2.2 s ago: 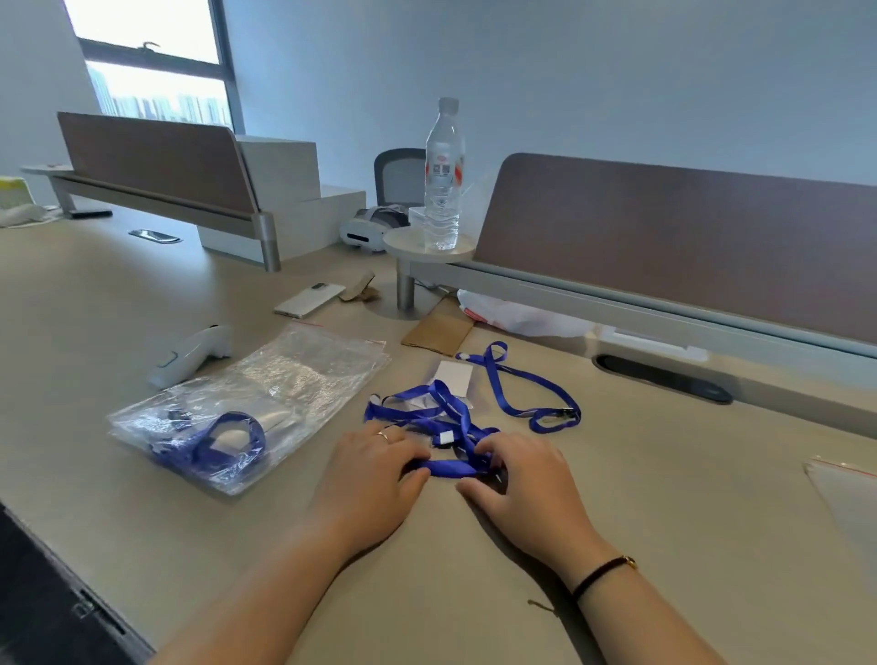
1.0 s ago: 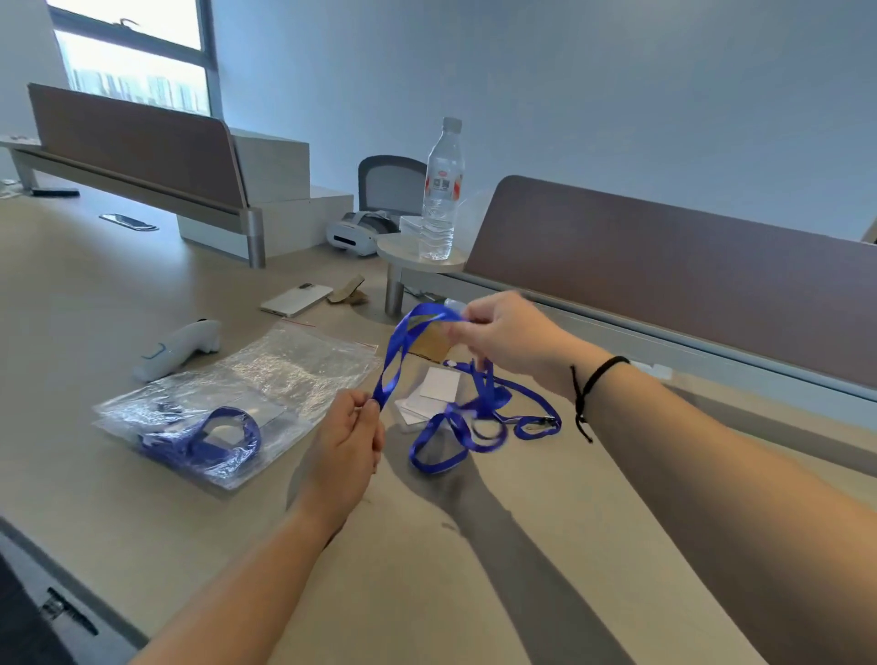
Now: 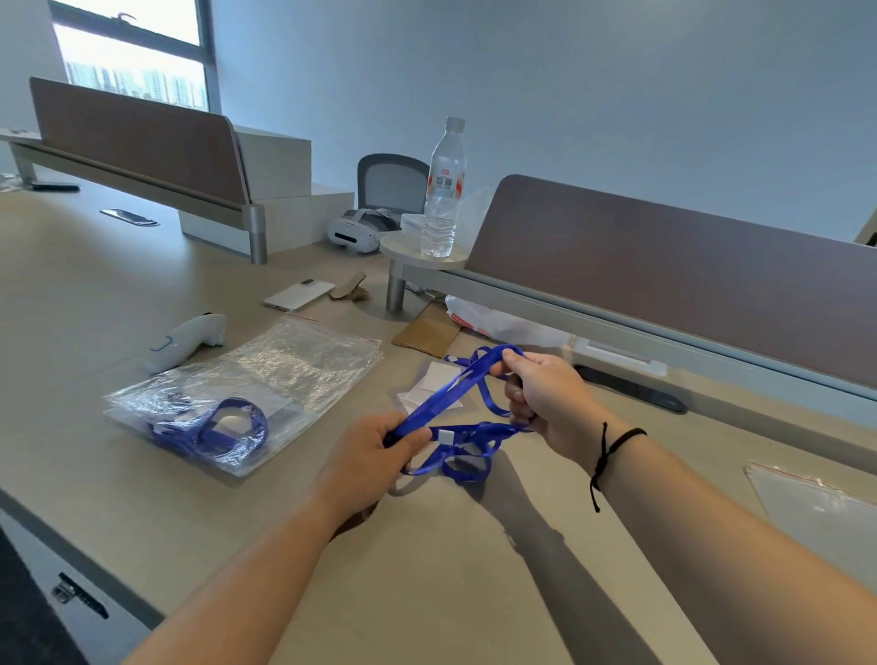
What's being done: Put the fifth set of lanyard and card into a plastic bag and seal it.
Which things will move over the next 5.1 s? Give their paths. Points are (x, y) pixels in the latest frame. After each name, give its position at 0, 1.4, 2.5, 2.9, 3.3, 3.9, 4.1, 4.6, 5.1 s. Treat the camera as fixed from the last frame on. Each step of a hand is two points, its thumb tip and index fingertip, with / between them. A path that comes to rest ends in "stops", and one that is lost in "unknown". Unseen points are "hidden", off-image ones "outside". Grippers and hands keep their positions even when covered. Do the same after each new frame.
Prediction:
blue lanyard: (447, 392) (383, 414) (369, 407) (422, 430) (389, 421) (383, 437) (416, 409) (460, 422) (529, 486)
blue lanyard: (463, 451) (456, 447) (464, 503) (471, 524) (462, 518) (461, 494) (495, 514) stops
left hand: (422, 430)/(423, 446) (397, 406)/(419, 432) (381, 368)/(413, 402) (481, 453)/(465, 463) (412, 408)/(410, 421) (412, 385)/(423, 415) (446, 386)/(441, 424) (546, 421)/(489, 439) (575, 557)/(576, 553)
right hand: (509, 353)/(487, 377) (425, 491)/(403, 453) (465, 463)/(445, 485) (465, 451)/(456, 467) (476, 446)/(464, 465) (463, 427)/(474, 387) (443, 411)/(434, 338) (464, 437)/(453, 381) (591, 465)/(578, 418)

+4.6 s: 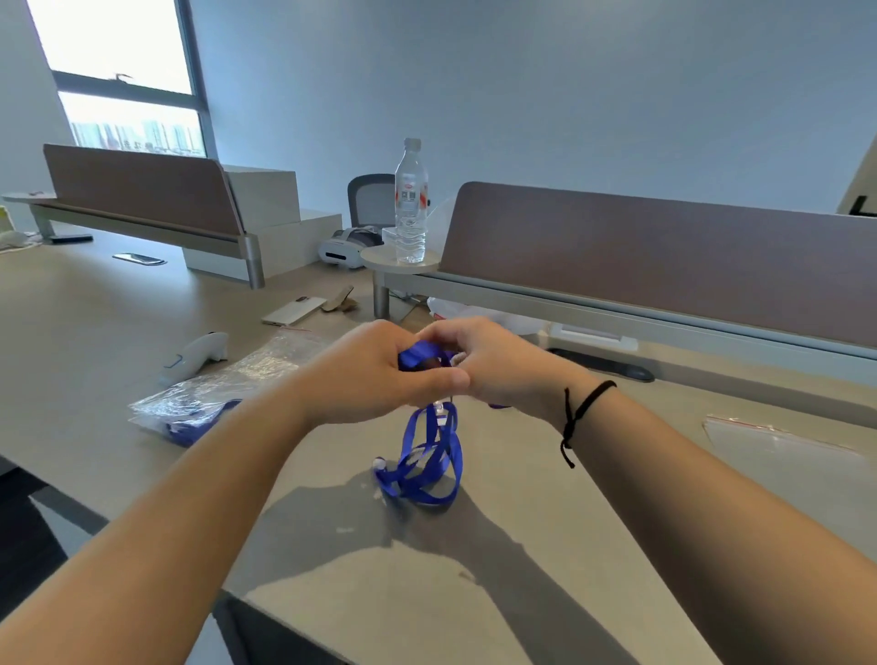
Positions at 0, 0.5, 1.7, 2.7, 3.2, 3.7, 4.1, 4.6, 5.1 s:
blue lanyard: (426, 398) (492, 450) (580, 600) stops
white card with clear holder: (422, 370) (422, 370) (422, 370) (405, 360) (414, 343) (528, 379) (563, 510) (602, 531) (614, 526)
left hand: (466, 374)/(429, 396) (516, 490)/(518, 488) (484, 463)/(473, 478) (381, 381)/(390, 376) (393, 384)/(401, 388) (430, 405)/(430, 405) (546, 504)/(554, 489) (614, 509)/(615, 483) (783, 533)/(760, 499)
right hand: (411, 397)/(402, 356) (501, 402)/(491, 369) (638, 526)/(631, 514) (391, 371)/(425, 370) (406, 349)/(433, 342) (527, 406)/(554, 374) (568, 523)/(567, 506) (721, 504)/(721, 495) (794, 518)/(798, 520)

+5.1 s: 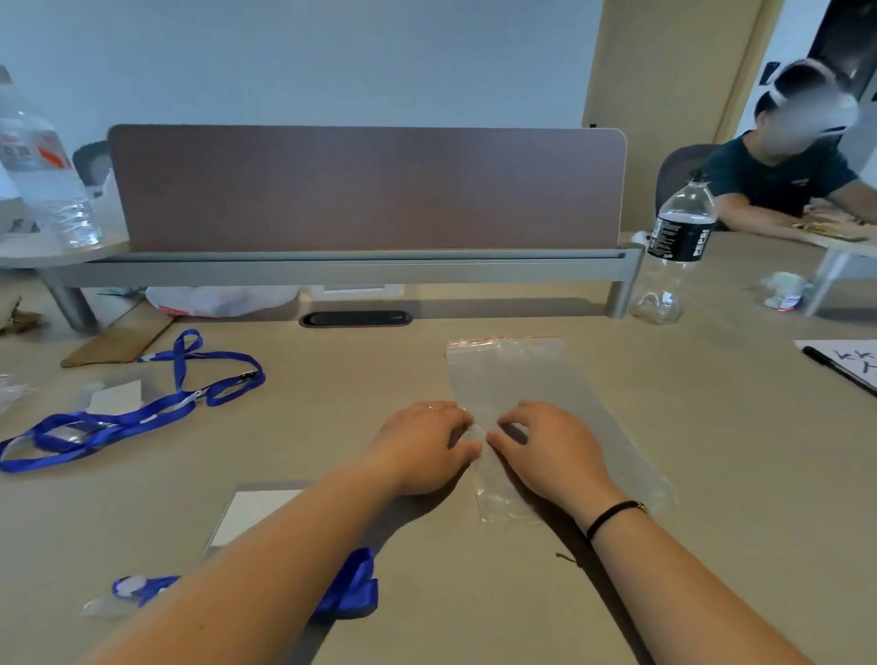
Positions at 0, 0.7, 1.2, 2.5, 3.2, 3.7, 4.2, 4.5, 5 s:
clear zip bag with red seal: (541, 411) (536, 424) (434, 390) (343, 439) (336, 440) (342, 442) (334, 439) (344, 439) (378, 411)
left hand: (481, 442)/(472, 414) (492, 387)/(472, 424) (402, 362)/(404, 359) (304, 432)/(312, 454) (309, 443)/(319, 453) (305, 437)/(325, 452) (313, 459)/(320, 468) (320, 458)/(311, 469) (289, 453)/(281, 447)
right hand: (486, 425)/(498, 423) (504, 404)/(511, 412) (477, 438)/(467, 416) (302, 476)/(308, 452) (333, 437)/(324, 465) (334, 447)/(327, 473) (321, 446)/(325, 447) (347, 439)/(339, 434) (442, 365)/(429, 350)

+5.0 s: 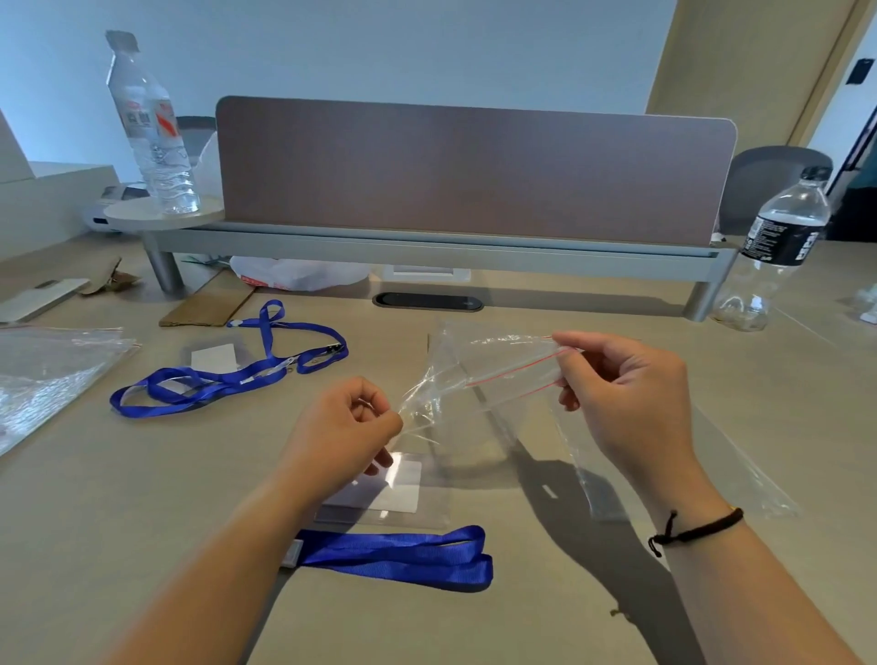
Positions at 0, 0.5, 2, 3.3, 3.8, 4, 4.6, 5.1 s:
blue lanyard: (391, 557) (391, 557) (322, 463) (298, 475) (354, 394) (393, 355) (423, 372) (434, 396)
clear zip bag with red seal: (480, 391) (450, 410) (446, 407) (447, 405) (454, 414) (457, 408) (440, 370) (432, 374)
left hand: (393, 423)/(386, 417) (396, 427)/(389, 417) (300, 460)/(315, 452) (309, 438)/(347, 427) (382, 357)/(405, 362) (432, 311)/(444, 332) (403, 340)/(406, 307) (323, 398)/(328, 385)
right hand: (564, 349)/(554, 332) (512, 379)/(506, 354) (509, 378)/(494, 372) (507, 379)/(492, 371) (503, 371)/(492, 380) (499, 358)/(485, 396) (471, 301)/(463, 334) (489, 328)/(480, 350)

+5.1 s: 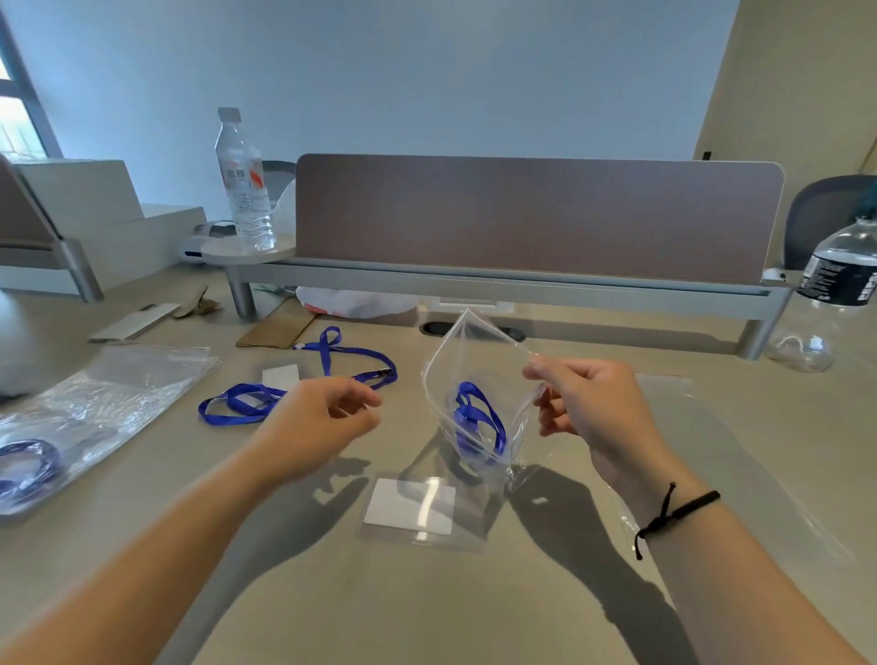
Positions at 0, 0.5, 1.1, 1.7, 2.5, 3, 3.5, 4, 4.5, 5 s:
blue lanyard: (477, 421) (455, 439) (447, 444) (446, 442) (499, 427) (503, 463) (514, 454) (463, 475) (381, 510) (390, 558)
white card with clear holder: (412, 506) (398, 514) (330, 522) (357, 466) (448, 442) (472, 450) (469, 455) (422, 464) (352, 477) (360, 501)
clear zip bag with red seal: (477, 400) (456, 427) (448, 436) (452, 432) (484, 427) (482, 443) (475, 443) (411, 420) (360, 417) (390, 423)
left hand: (378, 417)/(383, 406) (393, 540)/(390, 478) (284, 507)/(312, 469) (305, 467)/(330, 444) (423, 447)/(429, 436) (458, 451)/(465, 423) (400, 442)/(397, 448) (378, 390)/(395, 396) (354, 331)/(370, 318) (270, 335)/(279, 345)
right hand: (530, 360)/(521, 380) (508, 408)/(496, 412) (495, 417)/(482, 420) (493, 413)/(479, 417) (505, 404)/(491, 403) (512, 403)/(490, 402) (524, 397)/(504, 391) (405, 420)/(385, 406) (415, 287)/(441, 254) (451, 275)/(453, 282)

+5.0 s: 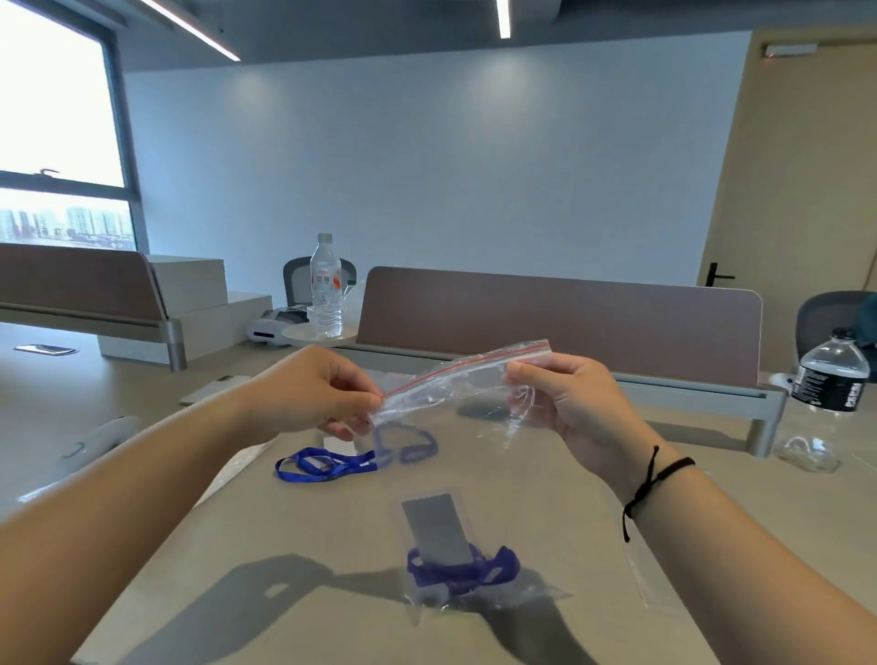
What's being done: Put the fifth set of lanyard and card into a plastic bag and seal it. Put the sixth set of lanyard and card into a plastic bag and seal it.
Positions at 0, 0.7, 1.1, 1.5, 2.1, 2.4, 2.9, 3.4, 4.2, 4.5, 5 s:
blue lanyard: (462, 569) (420, 598) (451, 647) (460, 608) (292, 537) (175, 514) (87, 494) (105, 496) stops
white card with clear holder: (437, 529) (398, 547) (441, 570) (452, 544) (327, 491) (219, 473) (121, 459) (138, 465) stops
clear zip bag with red seal: (459, 473) (441, 477) (448, 515) (475, 485) (365, 487) (265, 469) (172, 468) (167, 463) stops
left hand: (380, 404)/(385, 411) (370, 329)/(370, 319) (408, 540)/(396, 470) (414, 580)/(423, 562) (280, 507)/(283, 497) (152, 495)/(161, 478) (51, 467)/(38, 469) (132, 472)/(134, 455) (154, 459)/(159, 444) (309, 467)/(314, 438) (365, 466)/(363, 454)
right hand: (504, 371)/(506, 375) (509, 376)/(511, 375) (503, 393)/(503, 387) (538, 366)/(531, 361) (471, 407)/(459, 402) (370, 409)/(361, 412) (270, 406)/(265, 409) (144, 464)/(173, 448) (200, 482)/(220, 438) (343, 479)/(367, 435) (377, 471)/(378, 453)

